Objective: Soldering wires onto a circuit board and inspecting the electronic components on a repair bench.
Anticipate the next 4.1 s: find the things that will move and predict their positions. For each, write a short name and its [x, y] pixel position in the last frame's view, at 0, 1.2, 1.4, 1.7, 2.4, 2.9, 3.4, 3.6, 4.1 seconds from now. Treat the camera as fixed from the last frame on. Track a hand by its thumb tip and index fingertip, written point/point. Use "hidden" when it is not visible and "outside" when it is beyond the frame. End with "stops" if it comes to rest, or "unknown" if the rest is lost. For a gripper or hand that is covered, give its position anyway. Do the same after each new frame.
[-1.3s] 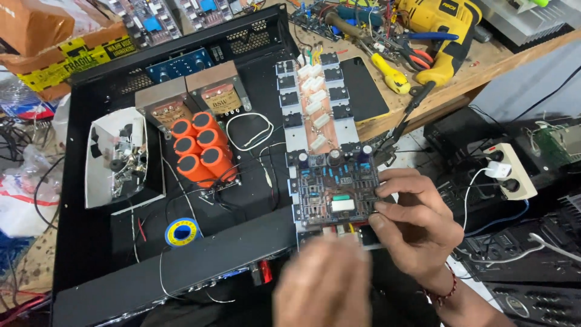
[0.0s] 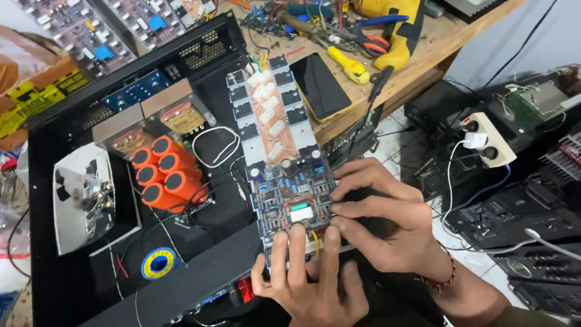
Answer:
small dark circuit board with white relay: [293, 195] [304, 195] [302, 194] [302, 195] [299, 195] [293, 199] [285, 209] stops
left hand: [346, 257]/[334, 228] [346, 254]/[337, 218] [341, 256]/[334, 217] [338, 257]/[335, 214] [329, 249]/[336, 214] [324, 274]/[334, 224] [247, 284]/[254, 246] [241, 277]/[253, 247] [234, 273]/[248, 245]
right hand: [337, 218]/[339, 215] [367, 228]/[358, 209] [361, 225]/[351, 212] [361, 226]/[356, 210] [361, 226]/[357, 211] [346, 225]/[339, 213] [334, 226]/[337, 217] stops

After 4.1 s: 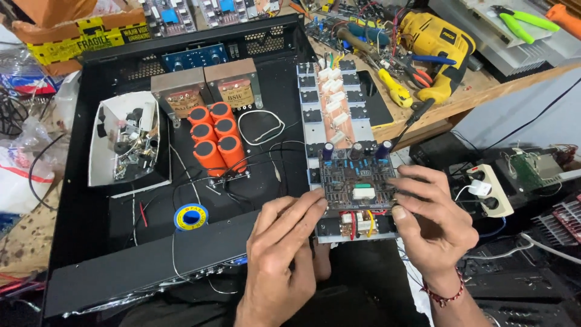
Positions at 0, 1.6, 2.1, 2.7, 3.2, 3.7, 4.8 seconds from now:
small dark circuit board with white relay: [358, 182] [346, 166] [355, 169] [357, 177] [351, 162] [354, 169] [339, 173]
coiled white wire: [261, 126] [261, 126] [261, 126] [261, 126] [261, 126] [248, 117] [203, 144]
left hand: [300, 226]/[324, 201] [363, 182]/[323, 178] [381, 198]/[325, 181] [382, 202]/[327, 184] [336, 179]/[337, 191] [331, 184]/[334, 194] [336, 187]/[343, 191]

